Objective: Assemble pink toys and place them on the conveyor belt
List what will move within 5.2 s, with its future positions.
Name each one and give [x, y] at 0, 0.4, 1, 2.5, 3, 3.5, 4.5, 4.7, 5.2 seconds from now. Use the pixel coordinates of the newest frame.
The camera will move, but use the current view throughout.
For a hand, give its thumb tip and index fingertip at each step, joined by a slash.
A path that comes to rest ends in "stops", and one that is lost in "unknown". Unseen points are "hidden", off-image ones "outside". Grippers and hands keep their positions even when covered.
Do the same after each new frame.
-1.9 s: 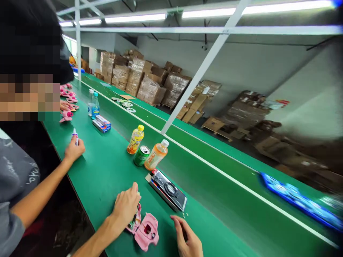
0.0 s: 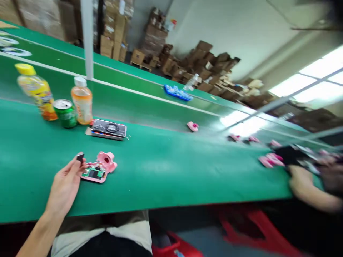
pink toy camera: [99, 168] [101, 169] [100, 169] [101, 168] [105, 172] [90, 170] [96, 146] [92, 146] [93, 151]
left hand: [80, 160]/[79, 157] [87, 170]/[85, 161] [96, 185]/[103, 176] [97, 190]/[102, 173] [98, 189]/[104, 176] unknown

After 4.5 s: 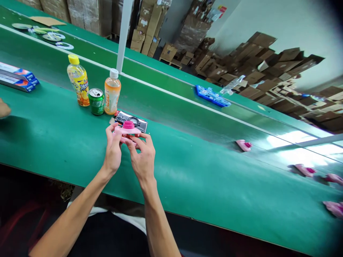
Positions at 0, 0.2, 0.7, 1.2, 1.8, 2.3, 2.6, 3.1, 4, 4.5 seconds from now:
pink toy camera: [128, 132] [124, 131] [125, 136] [124, 138] [171, 115] [175, 113] stops
pink toy camera: hidden hidden hidden hidden hidden outside outside [54, 134] [106, 165] [102, 169]
left hand: [116, 127]/[118, 125] [114, 127]/[117, 122] [119, 132]/[121, 126] [120, 138]/[121, 137] [108, 163]/[111, 157] [112, 161]/[117, 157] [109, 159]/[113, 161] [58, 140]/[54, 140] [105, 146]/[111, 151] [107, 151]/[110, 156]
right hand: [127, 138]/[125, 135] [124, 144]/[127, 136] [131, 141]/[131, 136] [126, 154]/[130, 157] [169, 115]/[173, 115] [126, 162]/[126, 158] [111, 170]/[109, 170] [113, 159]/[109, 146] [118, 147]/[115, 143] [107, 150]/[105, 153]

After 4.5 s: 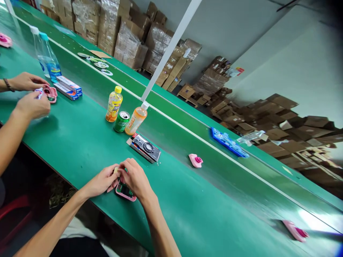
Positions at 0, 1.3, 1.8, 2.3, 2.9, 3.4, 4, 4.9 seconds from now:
pink toy camera: [125, 188] [136, 183] [143, 187] [139, 184] [135, 180] [134, 179] [135, 181] [129, 189]
left hand: [123, 169]/[122, 175] [124, 175]/[122, 171] [130, 202]/[128, 198] [121, 196]/[126, 185] [118, 188]/[121, 187] [117, 199]/[121, 192] [115, 196]/[119, 197] [123, 207]/[122, 178]

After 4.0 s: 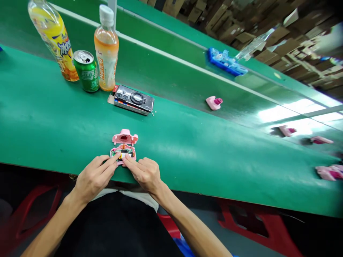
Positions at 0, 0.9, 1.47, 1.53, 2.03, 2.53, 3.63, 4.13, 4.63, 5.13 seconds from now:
pink toy camera: [124, 148] [123, 153] [109, 154] [109, 153] [107, 132] [106, 122] [107, 117] [115, 115] [116, 113] [119, 120]
left hand: [114, 165]/[119, 164] [126, 171]/[114, 146] [99, 158]/[101, 139] [97, 155]/[101, 136] [88, 131]/[101, 124] [90, 115]/[106, 118] [95, 109]/[100, 110] [104, 107]/[104, 111] [107, 105]/[104, 106] [108, 113]/[111, 103]
right hand: [127, 162]/[122, 160] [117, 144]/[128, 143] [119, 153]/[96, 154] [117, 153]/[96, 153] [120, 123]/[120, 124] [111, 131]/[114, 125] [111, 124]/[115, 119] [121, 122]/[121, 121] [121, 124]/[124, 124] [138, 127]/[136, 119]

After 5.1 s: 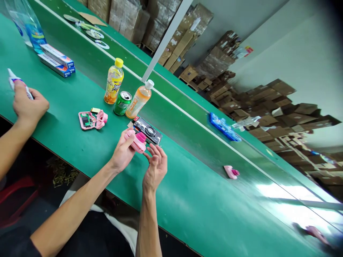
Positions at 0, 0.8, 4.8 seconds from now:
pink toy camera: [138, 141] [152, 156] [211, 151]
pink toy camera: [92, 119] [92, 119] [140, 161]
left hand: [133, 134]/[136, 128] [143, 150]/[144, 139] [129, 162]/[125, 153]
right hand: [151, 152]/[150, 145] [159, 160]/[160, 158] [203, 254]/[207, 243]

